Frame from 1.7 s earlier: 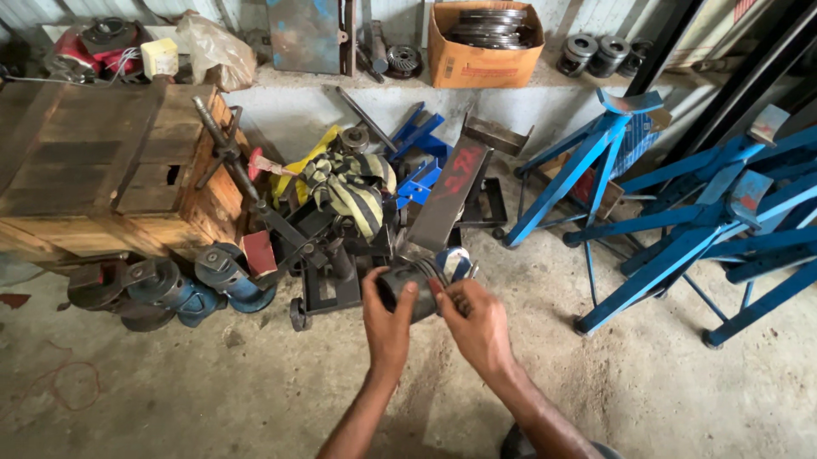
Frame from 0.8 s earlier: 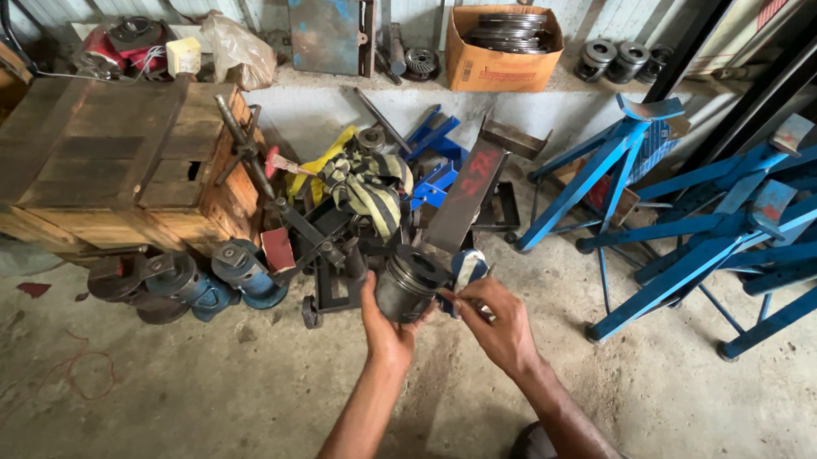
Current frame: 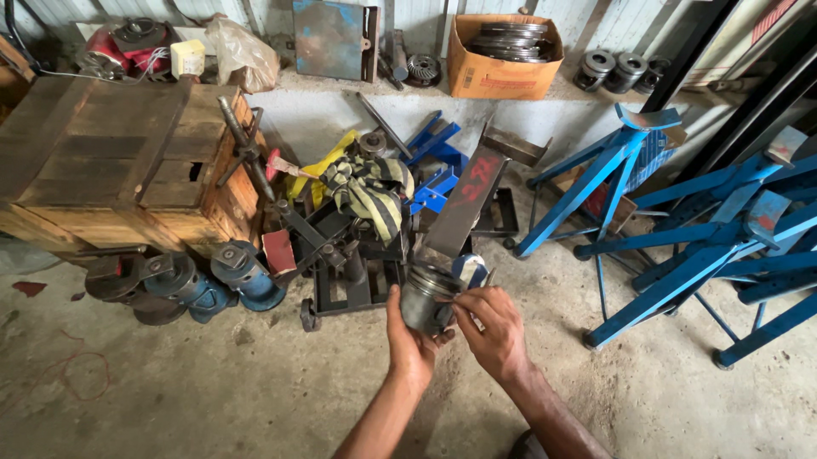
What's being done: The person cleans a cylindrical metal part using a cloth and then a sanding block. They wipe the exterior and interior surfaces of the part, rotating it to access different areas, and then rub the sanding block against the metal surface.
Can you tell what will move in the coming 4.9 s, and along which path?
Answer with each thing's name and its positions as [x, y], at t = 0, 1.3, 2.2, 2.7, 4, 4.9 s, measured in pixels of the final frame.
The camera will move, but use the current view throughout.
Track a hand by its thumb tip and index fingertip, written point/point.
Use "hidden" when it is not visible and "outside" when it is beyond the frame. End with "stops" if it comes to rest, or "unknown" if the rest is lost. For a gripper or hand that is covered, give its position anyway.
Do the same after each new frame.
metal piston: [428, 298] [427, 300] [428, 302] [423, 297] [453, 307] [418, 285]
red sandpaper piece: [446, 301] [446, 297] [431, 300] [442, 298] [469, 282] [446, 310]
left hand: [391, 291]/[432, 291] [391, 294]/[426, 297] [396, 299]/[435, 299] [385, 294]/[430, 291] [473, 324]/[441, 281] [384, 274]/[395, 270]
right hand: [457, 308]/[458, 299] [454, 309]/[455, 299] [449, 311]/[449, 302] [457, 305]/[458, 297] [476, 291]/[480, 293] [450, 317]/[452, 320]

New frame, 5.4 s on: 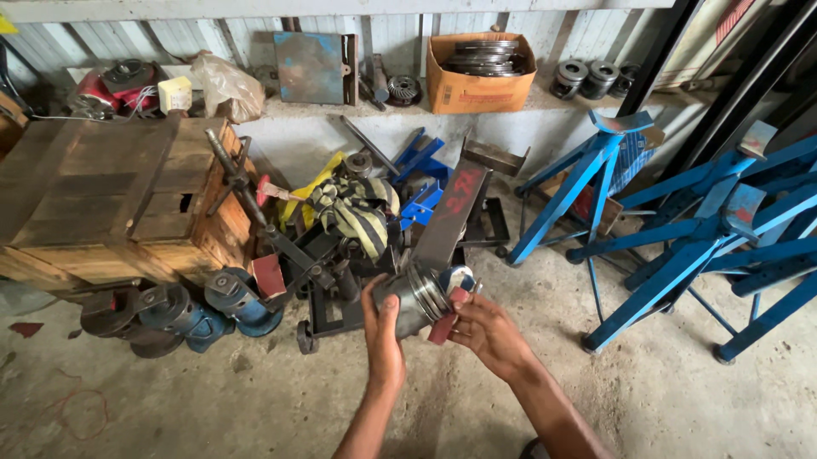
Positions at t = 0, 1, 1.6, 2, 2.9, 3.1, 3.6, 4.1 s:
metal piston: [411, 302] [451, 307] [436, 310] [418, 302] [424, 308] [421, 306] [435, 314] [418, 311]
red sandpaper piece: [448, 316] [484, 280] [482, 282] [441, 303] [448, 296] [447, 305] [455, 296] [444, 306]
left hand: [387, 299]/[382, 277] [413, 306]/[413, 287] [420, 309]/[413, 290] [415, 303]/[398, 287] [442, 315]/[406, 297] [431, 304]/[404, 291] [458, 324]/[416, 293] [423, 303]/[401, 295]
right hand: [461, 304]/[449, 300] [484, 288]/[484, 297] [487, 281]/[488, 280] [447, 314]/[447, 302] [454, 307]/[459, 307] [451, 314]/[457, 314] [460, 302]/[466, 305] [447, 314]/[456, 318]

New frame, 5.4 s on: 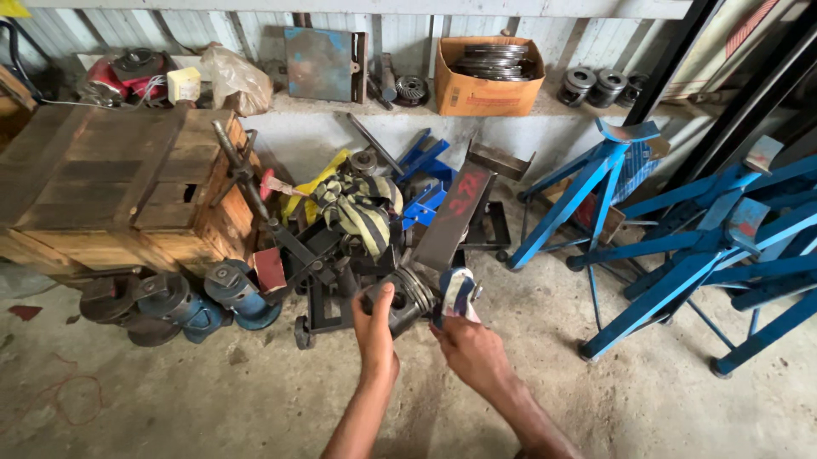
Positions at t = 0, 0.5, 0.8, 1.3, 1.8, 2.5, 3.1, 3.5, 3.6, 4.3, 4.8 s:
metal piston: [398, 300] [404, 294] [411, 296] [418, 298] [448, 319] [435, 313] [426, 312] [421, 304] [418, 303] [409, 304] [406, 306]
red sandpaper piece: [437, 321] [442, 303] [440, 309] [447, 309] [461, 285] [447, 279] [440, 280] [454, 280] [452, 279] [428, 280] [426, 286]
left hand: [386, 288]/[373, 284] [400, 295]/[380, 276] [416, 303]/[391, 278] [433, 310]/[396, 279] [468, 339]/[437, 296] [456, 324]/[422, 295] [444, 308]/[413, 294] [425, 300]/[403, 287] [420, 298]/[400, 286] [422, 299]/[398, 286] [413, 295]/[392, 287]
right hand: [434, 327]/[445, 333] [446, 315]/[452, 307] [444, 317]/[454, 318] [451, 316]/[459, 318] [466, 293]/[471, 292] [457, 298]/[453, 276] [452, 301]/[453, 279] [459, 306]/[464, 269] [460, 306]/[464, 268] [448, 318]/[443, 281] [445, 321]/[435, 285]

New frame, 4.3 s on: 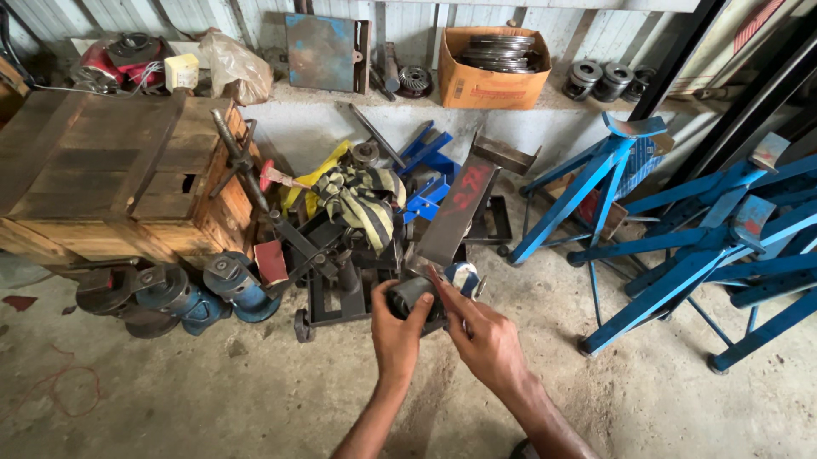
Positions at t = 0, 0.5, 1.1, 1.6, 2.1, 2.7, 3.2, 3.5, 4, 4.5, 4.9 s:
left hand: [427, 296]/[402, 283] [418, 292]/[396, 284] [407, 293]/[405, 296] [388, 287]/[408, 291] [442, 307]/[407, 287] [438, 303]/[404, 276] [433, 297]/[400, 278] [448, 310]/[412, 284] [446, 314]/[410, 286] [435, 303]/[401, 278] [433, 298]/[398, 275]
right hand: [453, 315]/[449, 279] [450, 318]/[440, 282] [444, 319]/[434, 287] [438, 324]/[424, 292] [457, 305]/[447, 276] [459, 307]/[451, 279] [456, 308]/[450, 280] [455, 312]/[444, 283] stops

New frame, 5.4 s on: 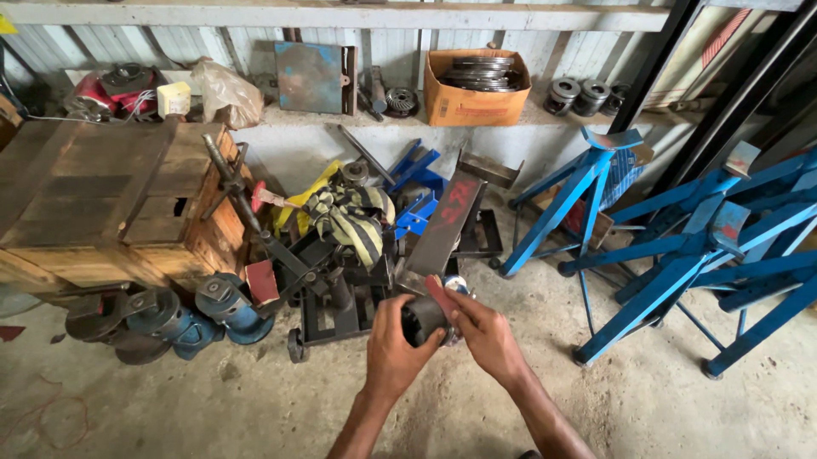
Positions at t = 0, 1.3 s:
metal piston: [424, 319] [389, 314]
red sandpaper piece: [439, 293] [416, 310]
left hand: [442, 332]/[412, 297] [387, 301]/[369, 295]
right hand: [455, 312]/[450, 290] [438, 339]/[417, 309]

